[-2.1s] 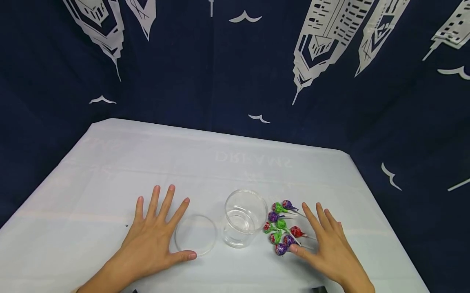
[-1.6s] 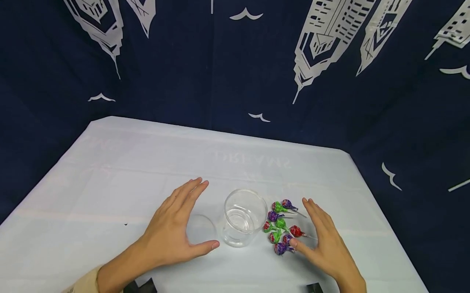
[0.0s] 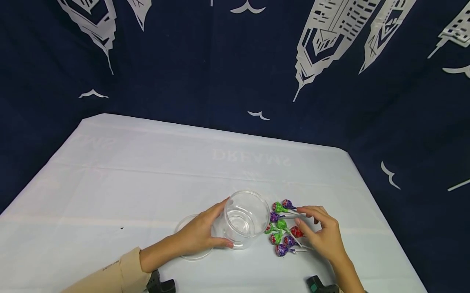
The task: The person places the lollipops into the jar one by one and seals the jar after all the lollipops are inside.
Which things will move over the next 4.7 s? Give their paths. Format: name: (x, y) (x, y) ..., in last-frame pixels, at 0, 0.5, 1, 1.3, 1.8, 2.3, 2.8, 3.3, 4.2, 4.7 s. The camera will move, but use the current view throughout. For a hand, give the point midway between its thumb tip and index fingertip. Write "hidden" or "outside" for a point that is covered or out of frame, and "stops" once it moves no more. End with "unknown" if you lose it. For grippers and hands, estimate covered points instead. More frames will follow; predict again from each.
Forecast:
purple lollipop: (275, 217) (275, 217) (275, 217) (275, 217) (276, 216) (278, 214) (279, 208) (283, 204) (279, 200) (270, 207)
right hand: (302, 215) (302, 215) (296, 217) (296, 219) (296, 219) (299, 217) (302, 213) (305, 209) (304, 202) (294, 205)

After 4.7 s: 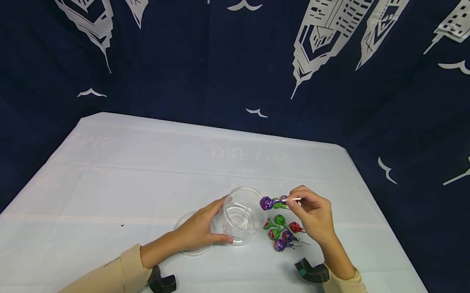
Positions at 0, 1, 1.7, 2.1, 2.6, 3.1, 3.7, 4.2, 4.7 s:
purple lollipop: (268, 203) (230, 233) stops
purple lollipop: (284, 199) (284, 199) (284, 199) (284, 199) (284, 199) (287, 200) (287, 200) (292, 195) (292, 191)
right hand: (292, 201) (298, 206) (311, 200) (308, 201) (302, 208) (303, 209) (303, 208) (308, 204) (308, 201)

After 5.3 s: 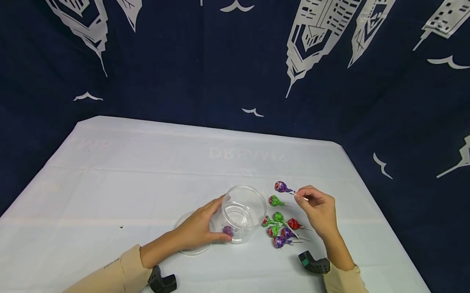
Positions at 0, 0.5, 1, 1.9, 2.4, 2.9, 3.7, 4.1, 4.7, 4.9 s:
purple lollipop: (281, 187) (278, 189) (267, 192) (237, 210) stops
right hand: (300, 195) (297, 196) (289, 197) (279, 199) (281, 199) (285, 200) (294, 199) stops

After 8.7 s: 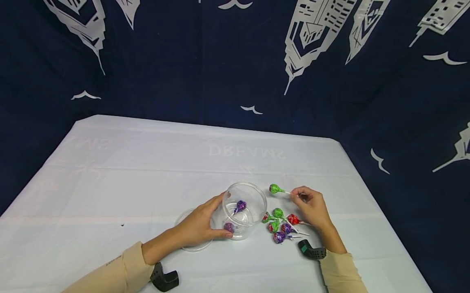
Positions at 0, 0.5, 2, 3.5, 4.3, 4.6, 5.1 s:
green lollipop: (275, 189) (275, 189) (275, 186) (248, 227) stops
right hand: (296, 196) (296, 193) (297, 188) (285, 195) (292, 197) (297, 200) (303, 204)

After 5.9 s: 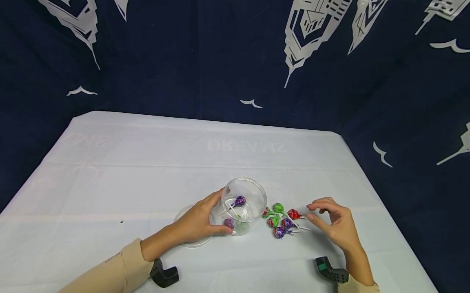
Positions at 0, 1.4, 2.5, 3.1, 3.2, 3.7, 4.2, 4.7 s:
red lollipop: (295, 215) (295, 215) (295, 212) (300, 204) (300, 203) (302, 201) (299, 198) (293, 195)
right hand: (313, 212) (311, 220) (313, 220) (317, 214) (318, 213) (321, 210) (319, 207) (315, 201)

